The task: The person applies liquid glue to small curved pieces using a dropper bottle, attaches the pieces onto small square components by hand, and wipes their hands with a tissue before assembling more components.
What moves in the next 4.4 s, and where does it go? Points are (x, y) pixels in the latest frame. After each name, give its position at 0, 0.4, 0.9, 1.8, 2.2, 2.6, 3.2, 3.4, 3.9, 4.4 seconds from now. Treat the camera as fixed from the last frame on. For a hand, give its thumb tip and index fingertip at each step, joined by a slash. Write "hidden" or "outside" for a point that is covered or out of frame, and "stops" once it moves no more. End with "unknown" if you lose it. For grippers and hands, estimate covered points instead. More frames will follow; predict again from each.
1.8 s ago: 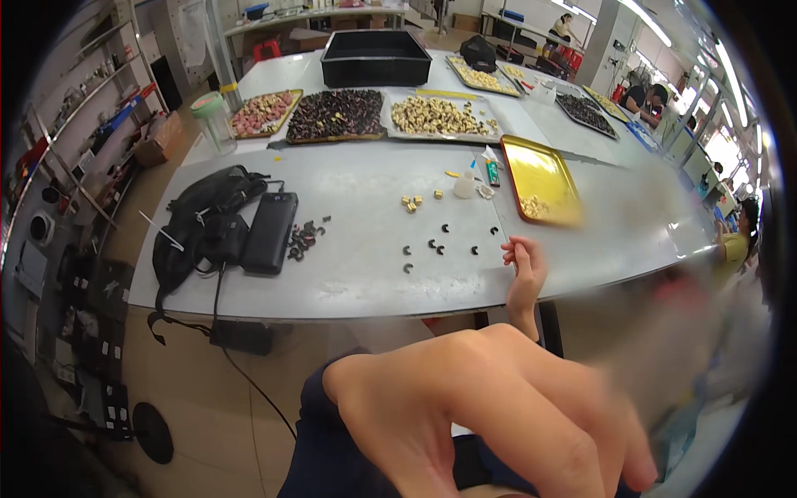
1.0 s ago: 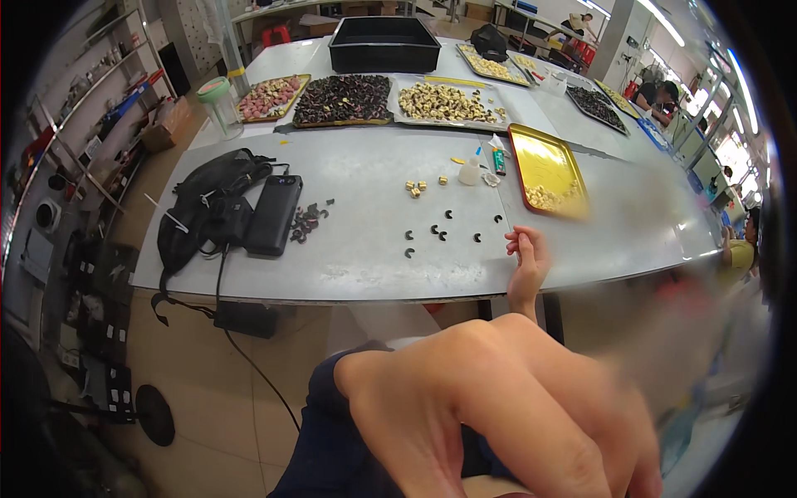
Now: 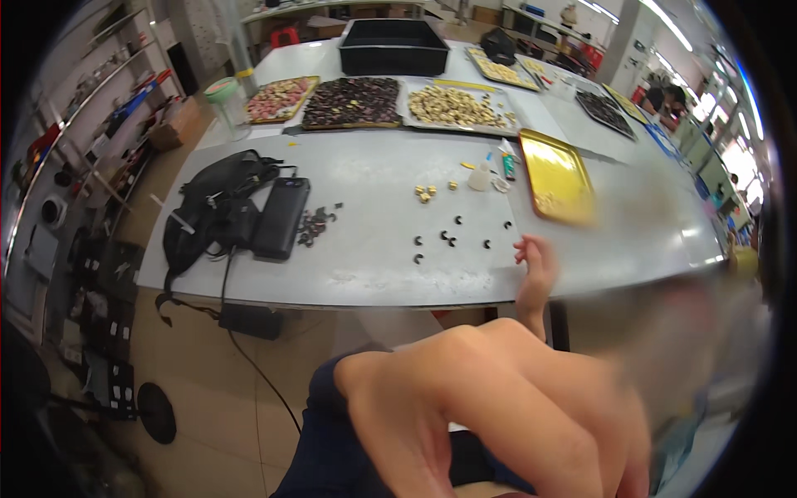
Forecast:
left hand: outside outside (517, 489)/(554, 479) (531, 463)/(559, 462) (536, 437)/(563, 440) (584, 438)/(597, 445) unknown

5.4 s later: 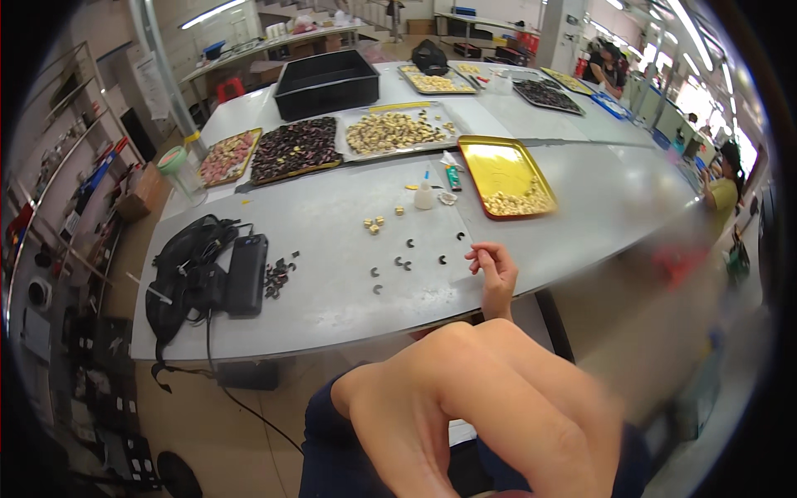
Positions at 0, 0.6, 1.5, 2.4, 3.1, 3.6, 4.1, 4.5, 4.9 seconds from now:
crumpled white tissue: hidden (523, 453) (542, 437) (526, 402) (502, 428) (462, 444) (516, 449) (440, 311) (473, 306)
left hand: outside outside/(551, 489) (497, 486)/(578, 468) (495, 449)/(552, 432) (488, 455)/(517, 455) (485, 470)/(495, 472) (483, 459)/(481, 466) (412, 327)/(434, 285) (470, 315)/(468, 298)
right hand: (482, 251)/(474, 247) (482, 251)/(473, 246) (480, 251)/(471, 246) (477, 252)/(467, 248) (479, 252)/(469, 247) (482, 250)/(473, 246) (483, 248)/(472, 243) (484, 251)/(475, 246) (495, 281)/(473, 269)

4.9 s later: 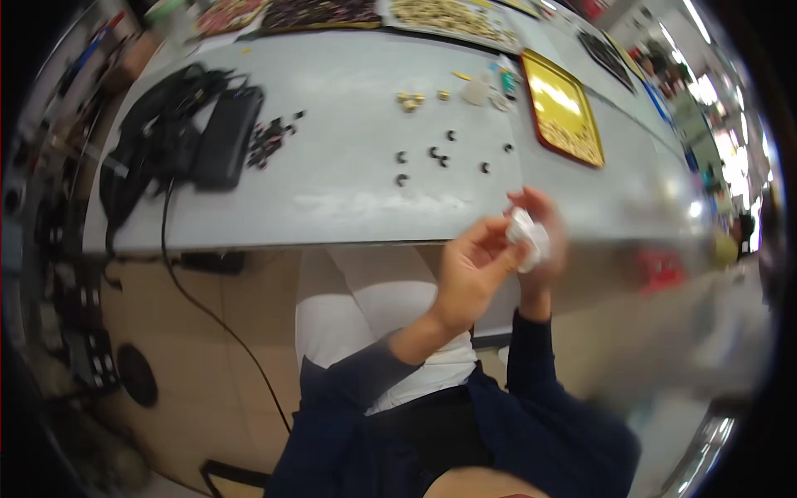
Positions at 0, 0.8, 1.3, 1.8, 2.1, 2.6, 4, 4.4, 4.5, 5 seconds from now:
crumpled white tissue: (527, 239) (477, 230) (316, 458) (319, 448) (353, 428) hidden (467, 226) hidden hidden hidden
left hand: (522, 249)/(522, 227) (466, 241)/(478, 235) (464, 254)/(480, 242) (467, 296)/(465, 284) (356, 215)/(345, 203) (406, 198)/(400, 184) (401, 195)/(393, 180) (403, 196)/(398, 182) (402, 197)/(398, 182) (381, 247)/(380, 238)
right hand: (549, 217)/(524, 193) (476, 234)/(470, 222) (326, 422)/(317, 421) (313, 459)/(311, 459) (320, 446)/(324, 462) (368, 414)/(375, 413) (469, 231)/(469, 216) (423, 174)/(421, 159) (416, 182)/(414, 165) (436, 264)/(434, 255)

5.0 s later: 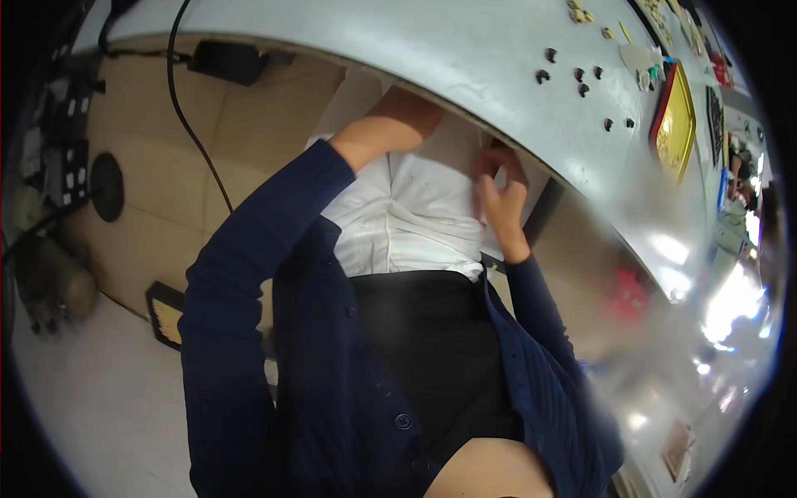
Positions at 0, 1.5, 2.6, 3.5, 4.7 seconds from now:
left hand: (440, 116)/(441, 105) (374, 215)/(378, 210) (382, 221)/(381, 217) (372, 263)/(361, 240) (322, 199)/(309, 198)
right hand: (483, 164)/(486, 154) (405, 242)/(400, 235) (411, 241)/(403, 243) (426, 246)/(439, 244) (459, 226)/(453, 228)

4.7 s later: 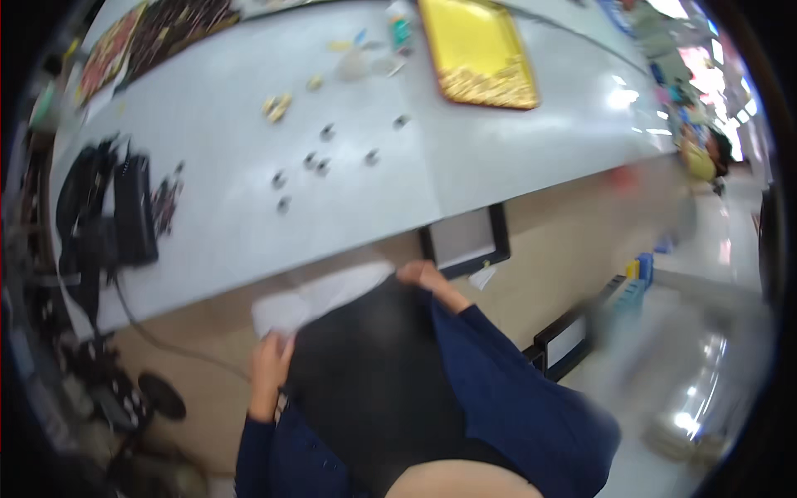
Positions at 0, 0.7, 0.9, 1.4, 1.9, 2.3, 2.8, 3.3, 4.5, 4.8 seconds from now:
left hand: (283, 339)/(277, 343) outside outside (256, 472)/(260, 468) (273, 416)/(280, 410) (275, 381)/(281, 375) (274, 366)/(276, 359) (286, 383)/(290, 378) (172, 227)/(178, 223) (242, 174)/(251, 176)
right hand: (399, 277)/(398, 280) (443, 389)/(433, 389) (470, 402)/(460, 402) (495, 364)/(486, 365) (473, 318)/(466, 319) (436, 292)/(437, 293) (413, 261)/(409, 264) (448, 307)/(440, 308) (411, 387)/(402, 400) (369, 490)/outside

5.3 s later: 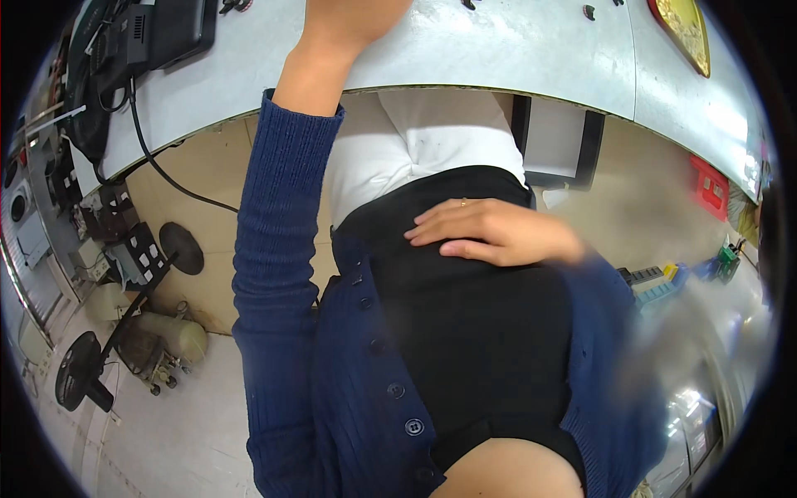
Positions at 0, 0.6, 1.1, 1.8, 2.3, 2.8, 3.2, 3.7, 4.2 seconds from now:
right hand: (451, 253)/(420, 236) (465, 244)/(435, 235) (602, 188)/(596, 191) (694, 86)/(689, 75) (688, 84)/(681, 74) (694, 101)/(684, 84) (676, 69)/(672, 57) unknown

